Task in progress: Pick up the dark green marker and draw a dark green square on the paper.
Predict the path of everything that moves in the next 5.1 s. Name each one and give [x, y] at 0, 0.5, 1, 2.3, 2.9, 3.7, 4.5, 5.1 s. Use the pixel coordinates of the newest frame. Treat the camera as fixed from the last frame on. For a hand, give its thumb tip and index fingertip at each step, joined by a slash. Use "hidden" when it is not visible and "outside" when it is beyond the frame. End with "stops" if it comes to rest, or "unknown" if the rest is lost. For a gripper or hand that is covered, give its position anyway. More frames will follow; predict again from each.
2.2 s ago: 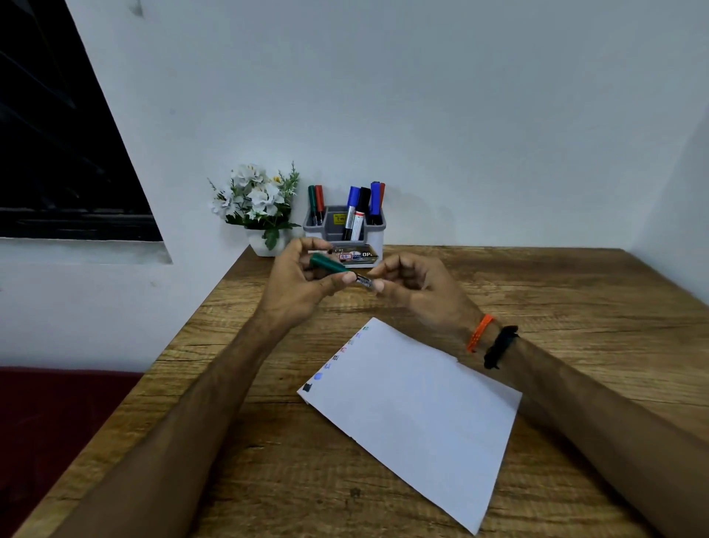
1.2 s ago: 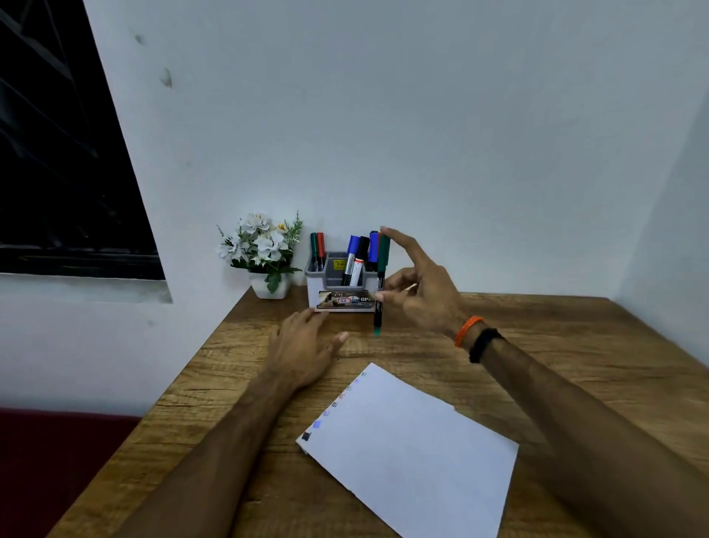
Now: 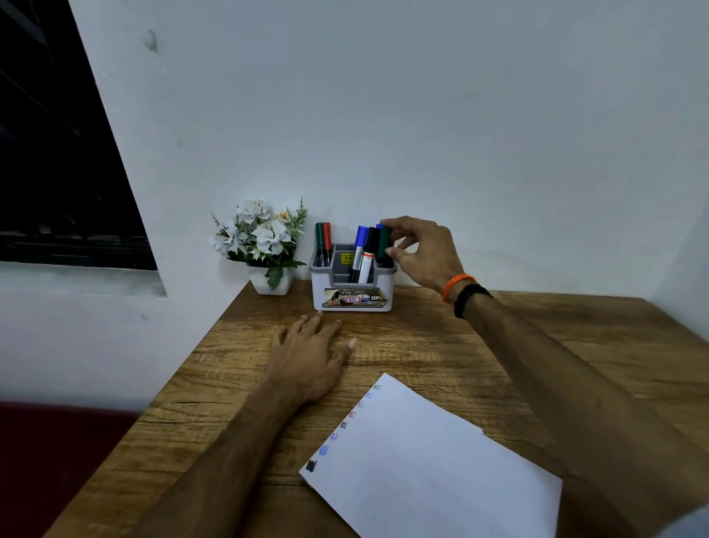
dark green marker with black barrel: [320, 249] [320, 249] [320, 249] [320, 241] [375, 319] [409, 345] [418, 358] [444, 352]
dark green marker cap: [319, 235] [319, 235] [319, 235] [323, 219] [356, 308] [359, 360] [367, 370] [343, 371]
left hand: [352, 338]/[341, 317] [324, 327]/[308, 307] [318, 329]/[302, 311] [319, 329]/[303, 313] [365, 322]/[363, 309] [400, 358]/[390, 370] [413, 367]/[412, 374] [386, 408]/[377, 368]
right hand: [390, 250]/[385, 221] [353, 246]/[350, 225] [325, 253]/[320, 221] [314, 239]/[325, 226] [369, 332]/[372, 317] [398, 348]/[398, 351] [400, 349]/[414, 368] [414, 355]/[395, 361]

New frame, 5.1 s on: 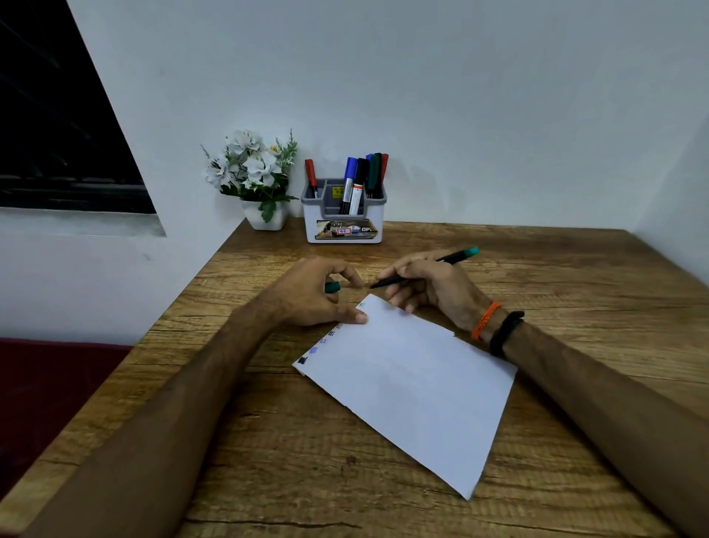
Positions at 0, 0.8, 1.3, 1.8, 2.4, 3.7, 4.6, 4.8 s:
dark green marker with black barrel: [425, 268] [413, 271] [415, 271] [413, 272] [415, 273] [427, 260] [388, 263] [384, 264]
dark green marker cap: [332, 287] [331, 288] [331, 288] [332, 288] [332, 289] [331, 272] [338, 266] [336, 263]
left hand: [371, 317]/[365, 286] [370, 320]/[363, 303] [370, 320]/[362, 305] [371, 319]/[364, 304] [370, 319]/[364, 303] [357, 282]/[354, 271] [353, 268]/[361, 262] [353, 265]/[358, 261]
right hand: [397, 271]/[380, 277] [383, 284]/[380, 290] [388, 285]/[382, 290] [385, 283]/[381, 289] [387, 285]/[381, 290] [389, 264]/[392, 263] [390, 257]/[389, 261] [393, 256]/[382, 257]

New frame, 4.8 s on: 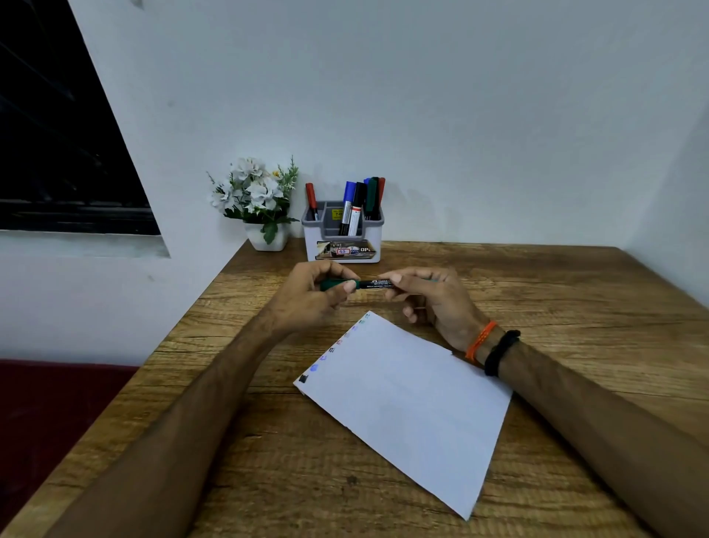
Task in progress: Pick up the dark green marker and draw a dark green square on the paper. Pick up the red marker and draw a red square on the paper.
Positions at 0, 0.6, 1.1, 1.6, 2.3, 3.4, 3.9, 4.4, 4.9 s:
dark green marker with black barrel: [382, 284] [378, 283] [362, 274] [374, 264] [382, 172] hidden hidden hidden hidden
dark green marker cap: [336, 284] [341, 281] [343, 237] [371, 228] [388, 142] hidden hidden hidden hidden
red marker with black barrel: [312, 207] [312, 207] [312, 207] [312, 207] [312, 207] [312, 207] [312, 207] [312, 202] [317, 182]
red marker cap: [310, 196] [310, 196] [310, 196] [310, 196] [310, 196] [310, 196] [310, 196] [311, 188] [321, 156]
left hand: [353, 286]/[357, 281] [351, 279]/[355, 276] [352, 252]/[324, 227] [362, 254]/[340, 237] [360, 276]/[348, 265] [328, 269]/[311, 259] [309, 270]/[289, 264] stops
right hand: [391, 277]/[380, 278] [389, 281]/[381, 283] [366, 293]/[369, 204] [370, 286]/[370, 198] [374, 193]/[394, 117] [357, 199]/[352, 177] [310, 204]/[305, 182] [301, 202]/[309, 180] [307, 169]/[314, 161]

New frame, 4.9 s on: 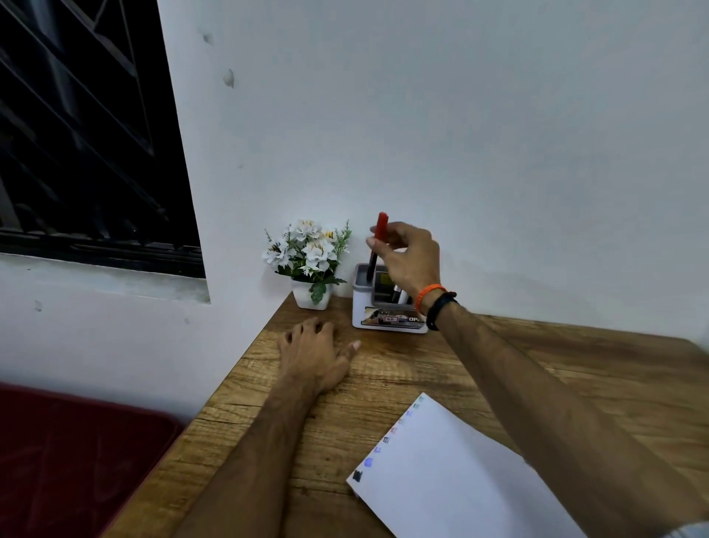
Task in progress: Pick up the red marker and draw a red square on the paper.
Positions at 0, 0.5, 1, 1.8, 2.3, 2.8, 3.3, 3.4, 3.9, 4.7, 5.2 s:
red marker with black barrel: [374, 251] [435, 366] [433, 378] [454, 373] [456, 372] [488, 377] [473, 375] stops
red marker cap: [381, 226] [409, 337] [396, 369] [404, 380] [403, 381] [382, 389] stops
left hand: [356, 339]/[333, 327] [388, 335]/[393, 325] [400, 368]/[402, 361] [442, 380]/[449, 392] [453, 383]/[454, 385] [422, 426]/[421, 393] [421, 434]/[418, 409] stops
right hand: [368, 238]/[373, 230] [411, 360]/[421, 335] [444, 395]/[448, 384] [430, 365]/[449, 385] [438, 365]/[458, 381] [461, 379]/[441, 383] [441, 390]/[437, 394] [440, 390]/[436, 393] [441, 392]/[435, 396] [445, 390]/[439, 396] [446, 389]/[442, 395]

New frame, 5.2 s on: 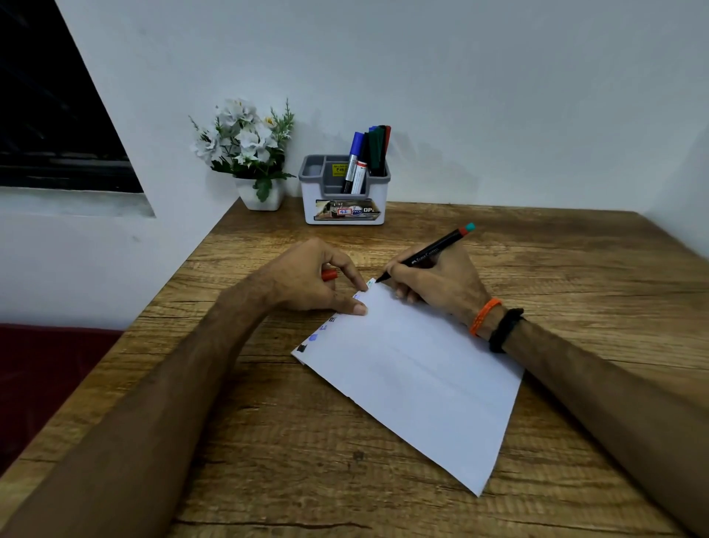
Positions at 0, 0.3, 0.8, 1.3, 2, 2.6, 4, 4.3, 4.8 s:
red marker with black barrel: [425, 253] [429, 252] [440, 241] [433, 240] [385, 249] [385, 248] [392, 144] [396, 111] [383, 148]
red marker cap: [329, 274] [329, 275] [331, 253] [341, 251] [337, 245] [345, 246] [399, 106] [404, 76] [383, 124]
left hand: [369, 308]/[369, 288] [368, 308]/[367, 289] [345, 261]/[353, 251] [352, 256]/[359, 250] [360, 247]/[365, 245] [360, 244]/[365, 242] [359, 249]/[341, 230] stops
right hand: [395, 268]/[391, 274] [397, 266]/[392, 268] [410, 239]/[390, 246] [405, 238]/[404, 238] [393, 245]/[388, 245] [390, 247]/[390, 250] [382, 168]/[405, 73] [385, 135]/[414, 44] [386, 155]/[385, 102]

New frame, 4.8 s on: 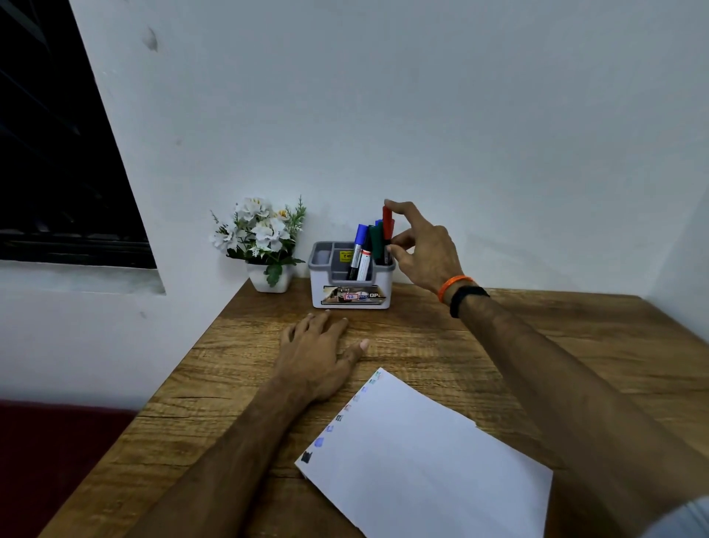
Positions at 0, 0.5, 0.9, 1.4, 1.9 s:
red marker cap: [388, 222] [394, 236] stops
white sheet of paper: [428, 467] [428, 467] [428, 467] [419, 454] [414, 374]
left hand: [364, 338]/[348, 315] [365, 339]/[348, 316] [361, 339]/[345, 320] [323, 346]/[324, 335] [321, 345]/[322, 332]
right hand: [391, 247]/[389, 202] [400, 258]/[392, 216] [413, 287]/[412, 255] [392, 446]/[382, 421] [397, 361]/[409, 346]

